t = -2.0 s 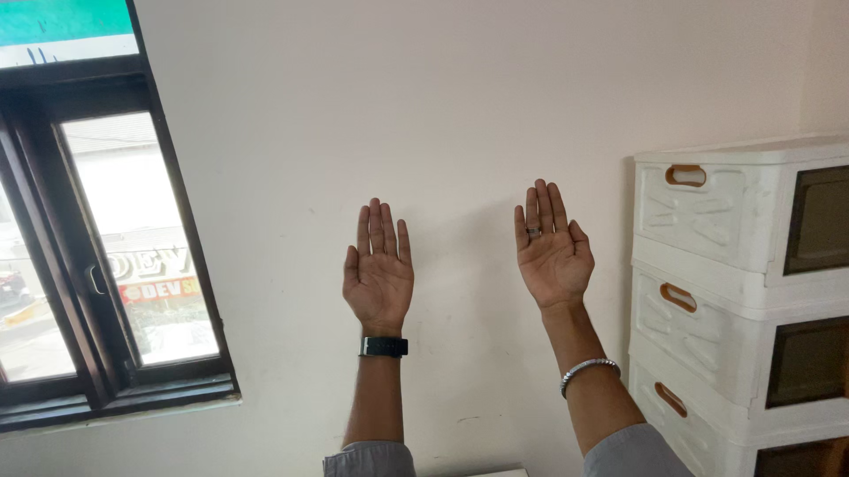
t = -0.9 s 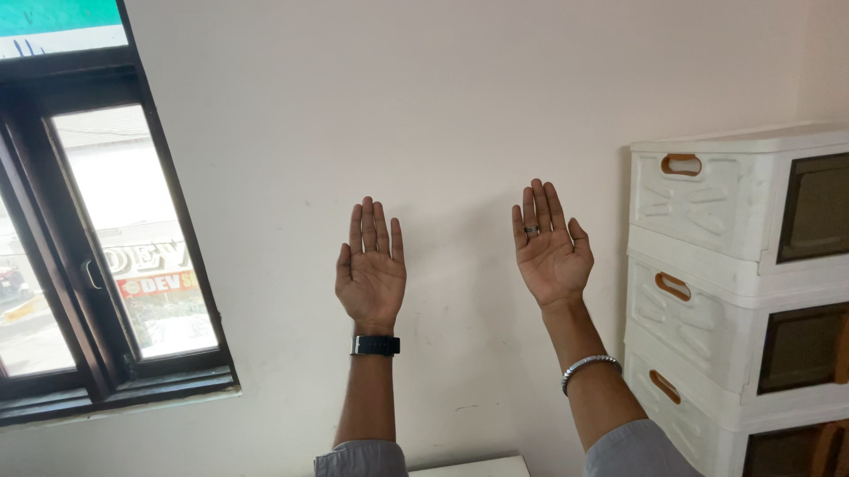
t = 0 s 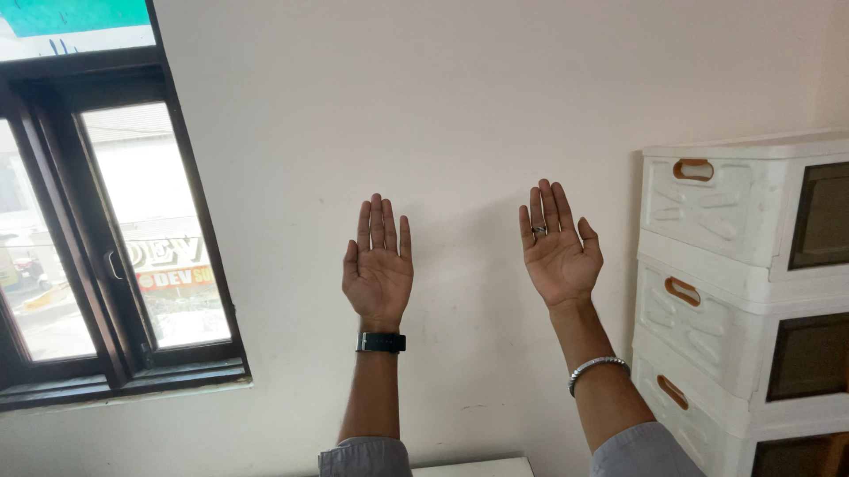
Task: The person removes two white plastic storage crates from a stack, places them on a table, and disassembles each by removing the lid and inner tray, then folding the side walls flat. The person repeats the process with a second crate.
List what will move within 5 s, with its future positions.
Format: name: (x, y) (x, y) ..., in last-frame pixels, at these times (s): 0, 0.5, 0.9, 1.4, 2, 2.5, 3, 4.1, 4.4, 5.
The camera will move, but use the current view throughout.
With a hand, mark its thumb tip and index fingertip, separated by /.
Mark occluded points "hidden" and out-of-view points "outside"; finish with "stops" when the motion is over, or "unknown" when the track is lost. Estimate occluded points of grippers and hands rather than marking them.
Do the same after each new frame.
left hand: (353, 239)/(365, 200) (354, 241)/(369, 204) (384, 240)/(386, 207) (405, 244)/(390, 208) (406, 244)/(390, 208) (398, 247)/(382, 210) (380, 251)/(380, 213) (406, 344)/(414, 316) (424, 364)/(434, 340) (500, 395)/(513, 373)
right hand: (579, 216)/(558, 184) (580, 216)/(558, 184) (544, 216)/(534, 185) (507, 235)/(514, 197) (508, 235)/(516, 197) (519, 232)/(528, 194) (565, 227)/(552, 190) (558, 320)/(540, 294) (574, 348)/(554, 324) (693, 416)/(667, 383)

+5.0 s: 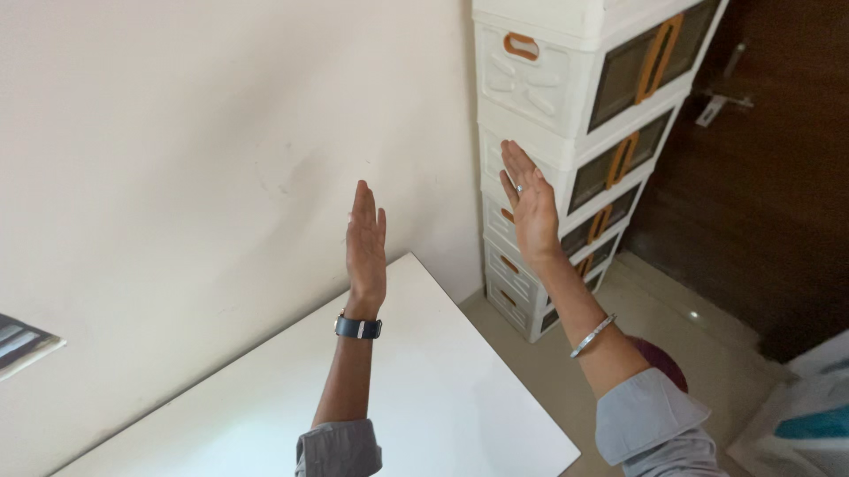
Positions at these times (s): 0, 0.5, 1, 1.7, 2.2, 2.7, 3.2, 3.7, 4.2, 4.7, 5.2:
left hand: (351, 215)/(360, 182) (525, 205)/(522, 175) (667, 177)/(648, 145) (742, 129)/(709, 103) (704, 53)/(671, 35) outside outside outside outside outside outside
right hand: (536, 170)/(510, 142) (725, 164)/(678, 138) outside/(824, 113) outside outside/(846, 12) outside outside outside outside outside outside

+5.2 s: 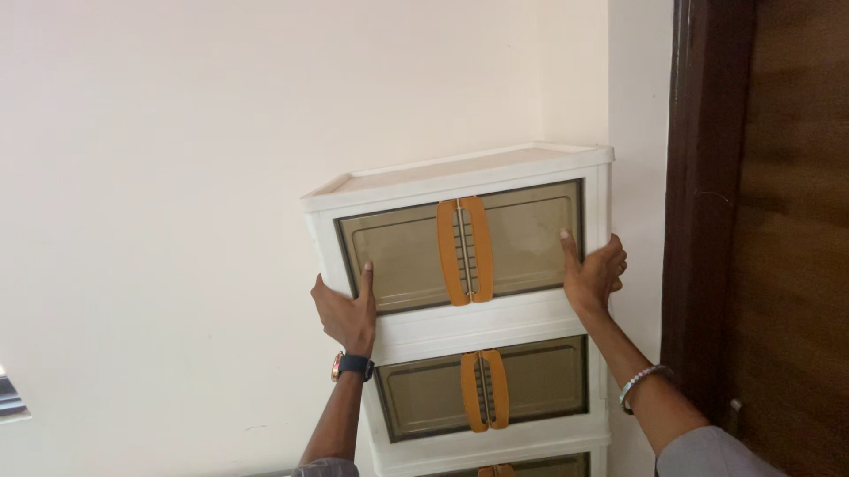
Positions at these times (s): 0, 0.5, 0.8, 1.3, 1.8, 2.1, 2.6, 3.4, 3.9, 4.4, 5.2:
white plastic storage crate with brown doors: (463, 246) (461, 247) (458, 244) (450, 235) (397, 264) (347, 291) (237, 345) outside outside outside outside
white plastic crate lid: (456, 174) (455, 169) (450, 166) (441, 153) (379, 182) (319, 204) (193, 246) outside outside (18, 470) outside
left hand: (370, 266)/(318, 277) (364, 262)/(314, 270) (357, 260)/(305, 268) (339, 257)/(284, 267) (277, 304)/(212, 322) (212, 349)/(130, 380) (49, 446)/outside outside outside outside outside
right hand: (560, 237)/(615, 238) (558, 237)/(608, 238) (555, 233)/(604, 234) (552, 220)/(602, 222) (500, 244)/(542, 237) (451, 259)/(492, 250) (364, 295)/(406, 279) (188, 424)/(246, 393) outside/(174, 454) outside outside

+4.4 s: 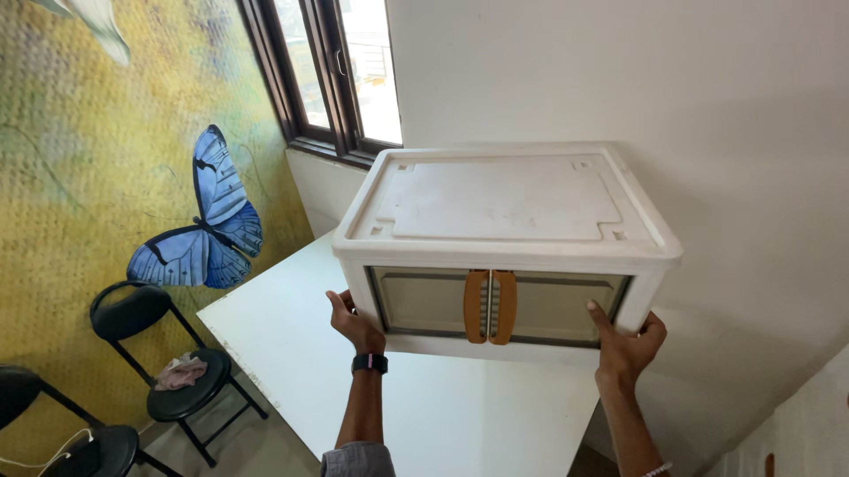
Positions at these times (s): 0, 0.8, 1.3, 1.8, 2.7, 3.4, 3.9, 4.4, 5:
white plastic storage crate with brown doors: (496, 265) (500, 288) (502, 305) (505, 307) (508, 316) stops
white plastic crate lid: (501, 203) (521, 260) (522, 284) (524, 292) (528, 310) (527, 304) stops
left hand: (327, 296)/(358, 290) (376, 283)/(392, 295) (392, 294)/(401, 311) (401, 304)/(414, 306) (402, 293)/(412, 299) (434, 275)/(427, 274) (433, 276)/(425, 282) (431, 271)/(423, 270) (431, 271)/(423, 272)
right hand: (591, 306)/(620, 310) (557, 354)/(605, 359) (552, 374)/(598, 374) (550, 372)/(596, 367) (589, 423)/(619, 413) (600, 334)/(629, 342) (601, 335)/(623, 342) (606, 338)/(626, 346) (608, 338)/(626, 345)

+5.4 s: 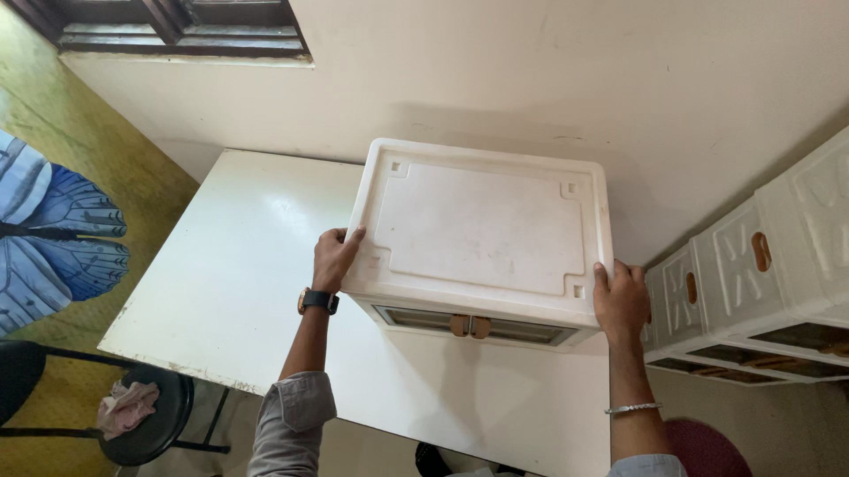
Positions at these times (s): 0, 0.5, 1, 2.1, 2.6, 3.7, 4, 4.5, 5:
white plastic crate lid: (480, 228) (484, 228) (483, 229) (478, 223) (477, 225) (476, 217) (477, 215) (478, 211) (478, 205)
left hand: (362, 229)/(356, 239) (364, 232)/(351, 236) (365, 232)/(351, 237) (347, 234)/(336, 215) (350, 232)/(338, 214) (341, 223)/(348, 202) (343, 218)/(336, 192) (343, 210)/(333, 191) (344, 197)/(341, 176)
right hand: (599, 267)/(612, 265) (600, 267)/(611, 273) (599, 267)/(614, 266) (515, 301)/(531, 273) (524, 303)/(600, 282) (547, 308)/(604, 286) (556, 305)/(614, 288) (563, 305)/(616, 290) (573, 310)/(613, 290)

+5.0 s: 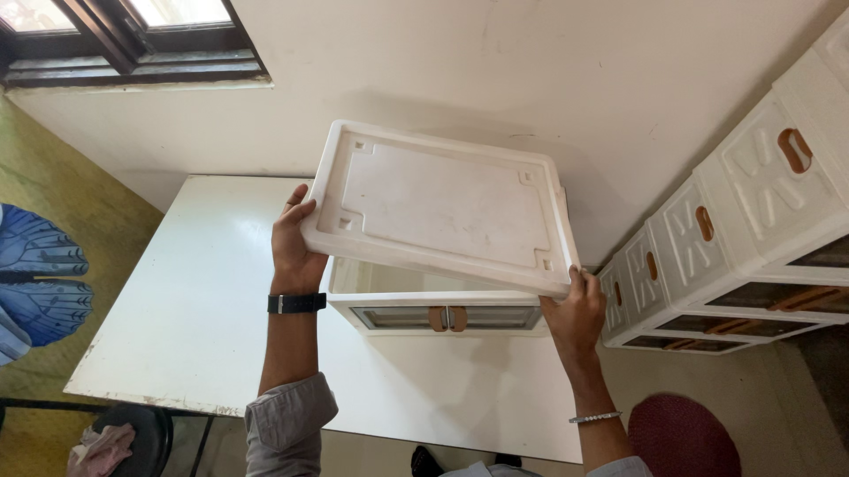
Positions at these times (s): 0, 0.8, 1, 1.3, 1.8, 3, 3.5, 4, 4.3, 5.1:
white plastic crate lid: (443, 204) (445, 217) (444, 217) (446, 218) (451, 214) (434, 216) (386, 220) (271, 254) (204, 276) (176, 272)
left hand: (310, 204)/(306, 185) (312, 240)/(313, 225) (310, 243)/(320, 229) (313, 242)/(321, 246) (324, 238)/(335, 238) (302, 251)/(319, 250) (251, 281)/(267, 279) (128, 334)/(157, 328) (63, 360)/(94, 351) (61, 355)/(85, 351)
right hand: (542, 292)/(575, 268) (554, 287)/(579, 260) (563, 282)/(586, 257) (598, 274)/(598, 256) (569, 266)/(575, 261) (561, 254)/(570, 273) (525, 233)/(526, 262) (412, 251)/(417, 276) (339, 265)/(346, 292) (295, 255)/(303, 277)

